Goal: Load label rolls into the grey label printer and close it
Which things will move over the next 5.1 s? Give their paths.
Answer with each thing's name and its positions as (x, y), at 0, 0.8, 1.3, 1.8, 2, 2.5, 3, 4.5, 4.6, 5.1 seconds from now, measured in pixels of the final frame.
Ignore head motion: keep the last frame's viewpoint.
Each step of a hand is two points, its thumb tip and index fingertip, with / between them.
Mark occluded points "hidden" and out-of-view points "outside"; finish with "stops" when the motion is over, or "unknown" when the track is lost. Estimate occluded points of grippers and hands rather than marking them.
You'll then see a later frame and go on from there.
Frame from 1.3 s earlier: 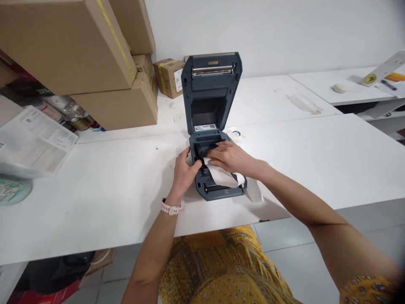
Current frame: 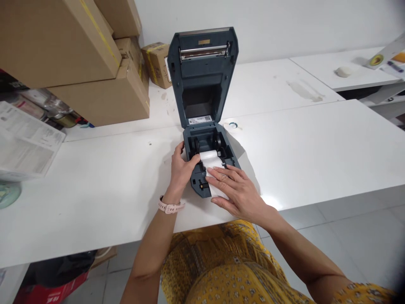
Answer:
grey label printer: (206, 133) (208, 134) (209, 134) (212, 131) (212, 131) (220, 153) (214, 152) (212, 156) (214, 158) (211, 148)
small narrow white paper roll: (209, 157) (212, 155) (211, 154) (217, 154) (215, 154) hidden hidden hidden hidden (208, 156)
left hand: (197, 154)/(188, 141) (201, 155)/(195, 136) (226, 192)/(229, 183) (232, 201)/(243, 200) (230, 204)/(245, 202) (233, 209)/(239, 206) (236, 212)/(240, 208) (177, 148)/(179, 143) (182, 154)/(183, 147) (191, 158)/(186, 145)

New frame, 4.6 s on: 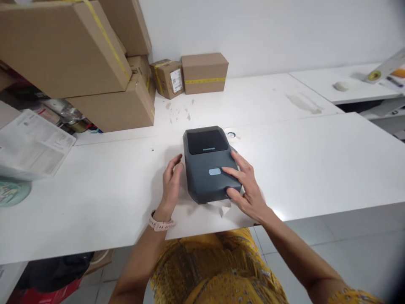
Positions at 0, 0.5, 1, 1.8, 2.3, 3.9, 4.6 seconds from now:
grey label printer: (210, 164) (207, 154) (206, 144) (208, 139) (206, 140) (207, 142) (207, 138)
small narrow white paper roll: hidden (206, 162) (206, 162) (207, 161) (213, 149) (255, 157) (255, 157)
large wide white label roll: (232, 137) (232, 137) (232, 137) (232, 137) hidden (225, 126) (203, 155)
left hand: (181, 159)/(183, 152) (189, 164)/(185, 151) (192, 160)/(186, 150) (197, 157)/(185, 140) (192, 159)/(184, 139) stops
right hand: (227, 187)/(223, 167) (239, 140)/(235, 94) (231, 40)/(218, 44) (209, 156)/(204, 163) (220, 154)/(202, 143) (221, 152)/(211, 130) (198, 168)/(193, 148)

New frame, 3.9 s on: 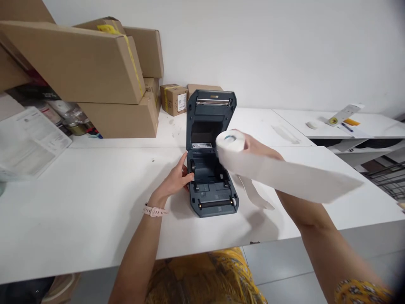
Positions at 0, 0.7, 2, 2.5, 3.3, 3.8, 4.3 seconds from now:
grey label printer: (210, 159) (210, 156) (207, 156) (209, 155) (224, 179) (217, 180) (219, 179)
large wide white label roll: (230, 147) (205, 171) (210, 172) (212, 172) hidden hidden hidden
left hand: (196, 173)/(186, 152) (196, 173)/(186, 153) (194, 170)/(182, 155) (203, 75)/(193, 91) (210, 210)/(215, 193) (201, 223)/(198, 214) (231, 234)/(219, 244)
right hand: (225, 169)/(216, 149) (200, 182)/(196, 163) (201, 232)/(203, 204) (208, 240)/(207, 215) (251, 206)/(230, 187) (233, 188)/(212, 179) (236, 188)/(214, 183)

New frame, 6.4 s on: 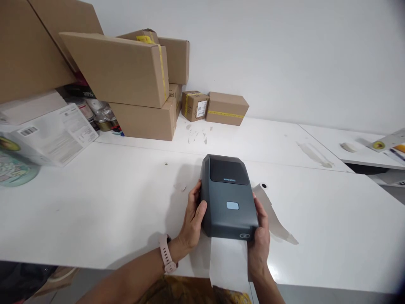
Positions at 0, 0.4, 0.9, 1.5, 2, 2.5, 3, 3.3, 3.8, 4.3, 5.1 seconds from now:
grey label printer: (228, 197) (230, 199) (230, 184) (227, 168) stops
small narrow white paper roll: (261, 190) (261, 190) (261, 190) (261, 190) (261, 190) (261, 190) (261, 190) (261, 190) (301, 185) (223, 188) (227, 193)
large wide white label roll: hidden hidden (226, 183) (226, 183) (224, 181) (271, 172) (251, 165) (251, 169) stops
left hand: (202, 198)/(200, 181) (201, 201)/(200, 182) (205, 174)/(202, 161) (215, 187)/(210, 165) (216, 188)/(205, 157) stops
right hand: (260, 223)/(258, 199) (266, 222)/(255, 201) (283, 182)/(279, 149) (260, 108)/(258, 102) (223, 193)/(212, 172) (279, 184)/(255, 147) (248, 174)/(242, 153) (279, 178)/(269, 161) (315, 187)/(285, 173) (223, 188)/(218, 182) (228, 230)/(220, 212)

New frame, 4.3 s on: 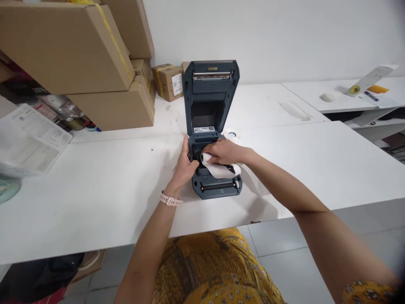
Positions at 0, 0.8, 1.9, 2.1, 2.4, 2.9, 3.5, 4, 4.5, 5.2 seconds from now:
grey label printer: (211, 139) (211, 139) (211, 136) (211, 136) (214, 138) (208, 160) (208, 159) (210, 159) (209, 162) (216, 163)
left hand: (200, 161)/(186, 133) (200, 160)/(189, 136) (220, 176)/(223, 162) (233, 215)/(233, 189) (220, 211)/(234, 198) (218, 211)/(227, 209) (216, 195)/(213, 178) (220, 198)/(225, 214) (231, 203)/(228, 226) (186, 161)/(189, 156)
right hand: (209, 160)/(204, 156) (215, 192)/(206, 179) (255, 147)/(249, 125) (259, 48)/(253, 31) (252, 66)/(229, 80) (234, 188)/(227, 175) (244, 186)/(227, 176) (246, 194)/(227, 172) (239, 181)/(226, 173) (240, 185)/(235, 163)

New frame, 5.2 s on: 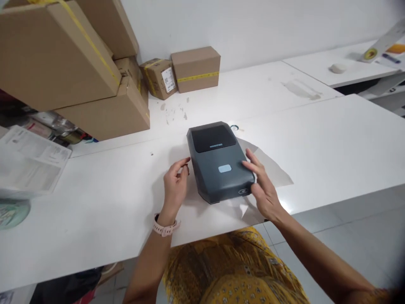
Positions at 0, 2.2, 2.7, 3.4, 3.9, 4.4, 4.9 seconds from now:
grey label printer: (220, 161) (207, 138) (202, 141) (210, 137) (215, 137) (214, 134) (211, 131)
small narrow white paper roll: hidden (272, 121) (271, 141) (257, 150) stops
large wide white label roll: (234, 129) (234, 129) (234, 129) (233, 129) (217, 139) (209, 154) (209, 154)
left hand: (187, 165)/(190, 158) (190, 162)/(198, 165) stops
right hand: (248, 186)/(240, 163) (270, 137)/(238, 121) (268, 148)/(259, 138) (236, 139)/(226, 124) (220, 156)/(209, 132) (204, 170)/(198, 150) (221, 208)/(208, 177)

